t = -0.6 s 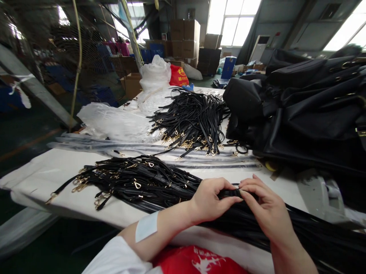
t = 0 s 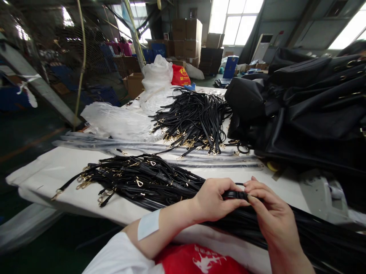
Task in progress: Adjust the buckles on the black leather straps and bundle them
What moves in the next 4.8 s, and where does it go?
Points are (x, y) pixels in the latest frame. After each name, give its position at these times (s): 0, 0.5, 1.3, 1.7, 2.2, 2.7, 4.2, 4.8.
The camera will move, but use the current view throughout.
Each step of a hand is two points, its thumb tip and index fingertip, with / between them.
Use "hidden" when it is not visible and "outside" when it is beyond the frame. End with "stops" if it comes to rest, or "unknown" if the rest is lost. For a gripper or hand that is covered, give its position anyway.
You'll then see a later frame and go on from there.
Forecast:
black leather strap with gold buckle: (238, 196) (234, 189) (237, 193) (238, 198) (234, 187) (236, 192) (225, 197) (225, 192)
left hand: (251, 206)/(243, 195) (242, 197)/(235, 189) (237, 195)/(237, 192) (234, 198)/(227, 200) (203, 155)/(203, 170) (226, 196)/(222, 197) (230, 209)/(230, 197) (231, 202)/(227, 194)
right hand: (249, 197)/(247, 198) (245, 191)/(244, 193) (234, 195)/(232, 186) (231, 199)/(227, 195) (245, 201)/(242, 195) (244, 198)/(242, 193) (229, 199)/(235, 216) (231, 195)/(233, 209)

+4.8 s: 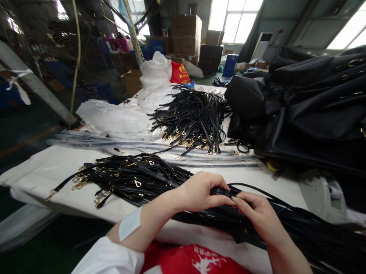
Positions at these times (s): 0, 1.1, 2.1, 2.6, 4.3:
black leather strap with gold buckle: (226, 194) (232, 199) (231, 197) (231, 198) hidden
bundle of long black straps with gold clasps: (179, 183) (179, 183) (179, 183) (179, 183) (218, 200)
left hand: (233, 204)/(229, 195) (243, 212)/(236, 203) (235, 206)/(228, 196) (239, 209)/(233, 199) (176, 198)/(184, 175)
right hand: (232, 197)/(234, 211) (236, 197)/(240, 214) (237, 198)/(240, 214) (236, 201)/(237, 216) (293, 251)/(270, 205)

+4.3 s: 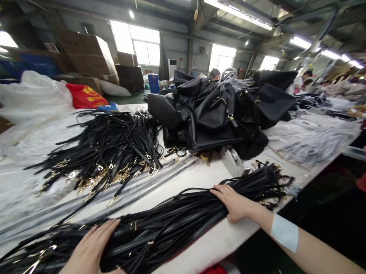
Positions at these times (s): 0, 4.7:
left hand: (116, 266)/(122, 223) outside

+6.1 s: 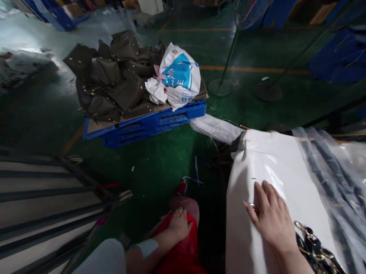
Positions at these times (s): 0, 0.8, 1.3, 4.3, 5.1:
bundle of long black straps with gold clasps: (317, 255) (317, 255) (317, 255) (317, 255) outside
right hand: (244, 202)/(256, 183) (216, 164)/(218, 162) unknown

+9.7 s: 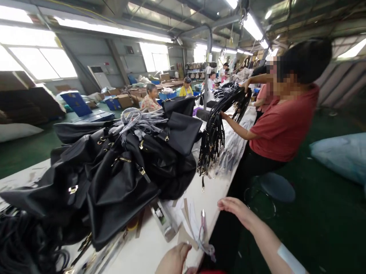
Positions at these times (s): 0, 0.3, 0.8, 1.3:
right hand: (221, 202)/(218, 207) (238, 184)/(236, 188) (240, 153)/(238, 155) (237, 150)/(236, 152)

